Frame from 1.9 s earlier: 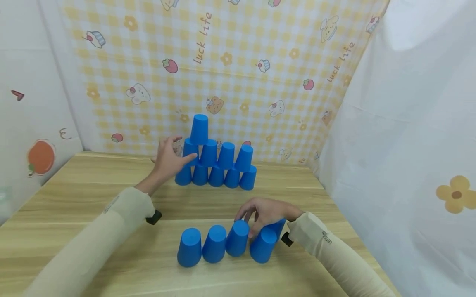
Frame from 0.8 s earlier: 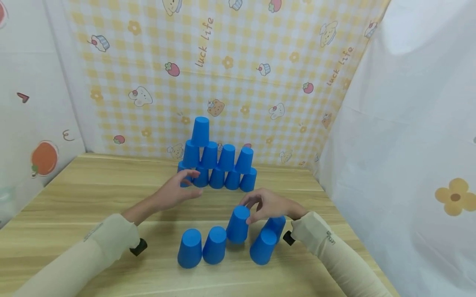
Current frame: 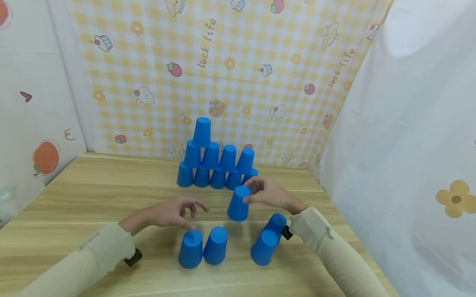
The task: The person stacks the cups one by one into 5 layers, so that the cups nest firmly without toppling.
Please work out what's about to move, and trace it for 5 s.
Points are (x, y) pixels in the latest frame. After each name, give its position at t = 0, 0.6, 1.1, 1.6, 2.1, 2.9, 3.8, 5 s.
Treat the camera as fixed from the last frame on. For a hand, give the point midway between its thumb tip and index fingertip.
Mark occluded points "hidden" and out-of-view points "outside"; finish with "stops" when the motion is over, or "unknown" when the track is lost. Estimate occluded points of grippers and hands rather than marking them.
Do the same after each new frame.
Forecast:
blue plastic cup: (239, 204) (236, 180) (234, 171) (231, 165) (230, 156) (225, 140) (222, 135) (221, 135)
blue plastic cup: (191, 249) (191, 249) (192, 248) (193, 236) (196, 227) (199, 223) stops
left hand: (199, 220) (192, 235) (191, 238) (194, 227) (197, 219) stops
right hand: (240, 196) (237, 171) (236, 159) (231, 153) (230, 145) (226, 129) (223, 124) (230, 133)

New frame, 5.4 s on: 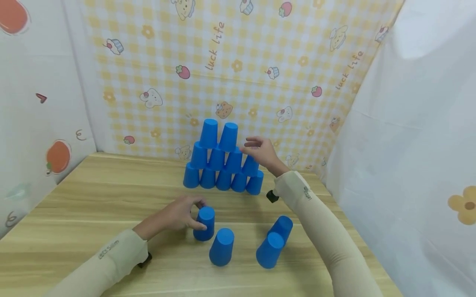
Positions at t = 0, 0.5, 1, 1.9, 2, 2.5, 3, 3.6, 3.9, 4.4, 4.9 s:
blue plastic cup: (205, 224) (205, 223) (205, 223) (206, 217) (206, 215) (209, 205) (209, 197) (210, 192) stops
blue plastic cup: (281, 229) (281, 229) (281, 229) (281, 229) (281, 229) (280, 228) (274, 220) (266, 192) (262, 177) (256, 157) (253, 143)
left hand: (204, 220) (204, 220) (204, 221) (205, 212) (205, 211) (208, 201) (207, 192) (207, 187) stops
right hand: (240, 142) (244, 157) (254, 177) (278, 211) (281, 215) (282, 226) (277, 215) (269, 183) (264, 166) (259, 144) (255, 133)

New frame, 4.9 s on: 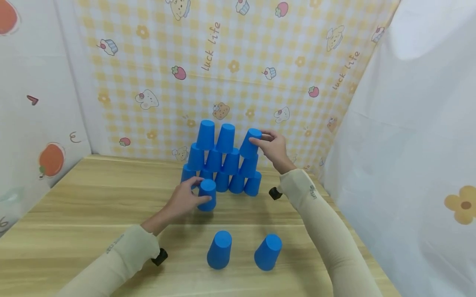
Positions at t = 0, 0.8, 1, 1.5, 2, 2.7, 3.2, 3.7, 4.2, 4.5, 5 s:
blue plastic cup: (207, 196) (206, 195) (206, 196) (204, 182) (205, 163) (216, 131) (220, 115) (220, 110) stops
blue plastic cup: (268, 252) (268, 252) (268, 252) (268, 252) (268, 252) (268, 252) (268, 252) (267, 251) (268, 251) (266, 244) (265, 226)
left hand: (204, 188) (202, 188) (202, 189) (198, 174) (199, 154) (210, 118) (214, 104) (214, 101) (213, 104) (209, 107) (209, 112)
right hand: (252, 133) (245, 131) (246, 131) (249, 133) (257, 151) (263, 208) (270, 239) (269, 247) (269, 247) (269, 238) (268, 220)

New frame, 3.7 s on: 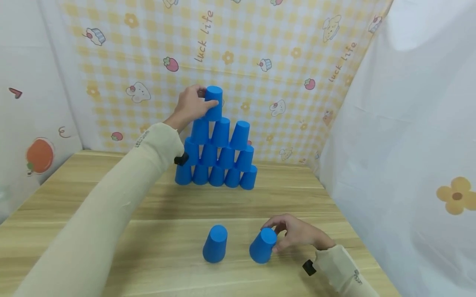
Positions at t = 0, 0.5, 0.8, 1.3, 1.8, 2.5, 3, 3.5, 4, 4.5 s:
blue plastic cup: (263, 246) (263, 246) (261, 239) (261, 221) (260, 206) (258, 178) (254, 143) (243, 116) (235, 110) (234, 110)
blue plastic cup: (215, 244) (215, 244) (215, 244) (215, 244) (215, 244) (215, 244) (215, 244) (215, 244) (214, 248) (216, 215)
left hand: (208, 94) (206, 97) (203, 101) (202, 105) (203, 119) (218, 167) (227, 203) (222, 235) (211, 245) (213, 210)
right hand: (264, 242) (264, 242) (265, 233) (263, 215) (262, 200) (261, 170) (257, 134) (245, 106) (236, 100) (236, 100)

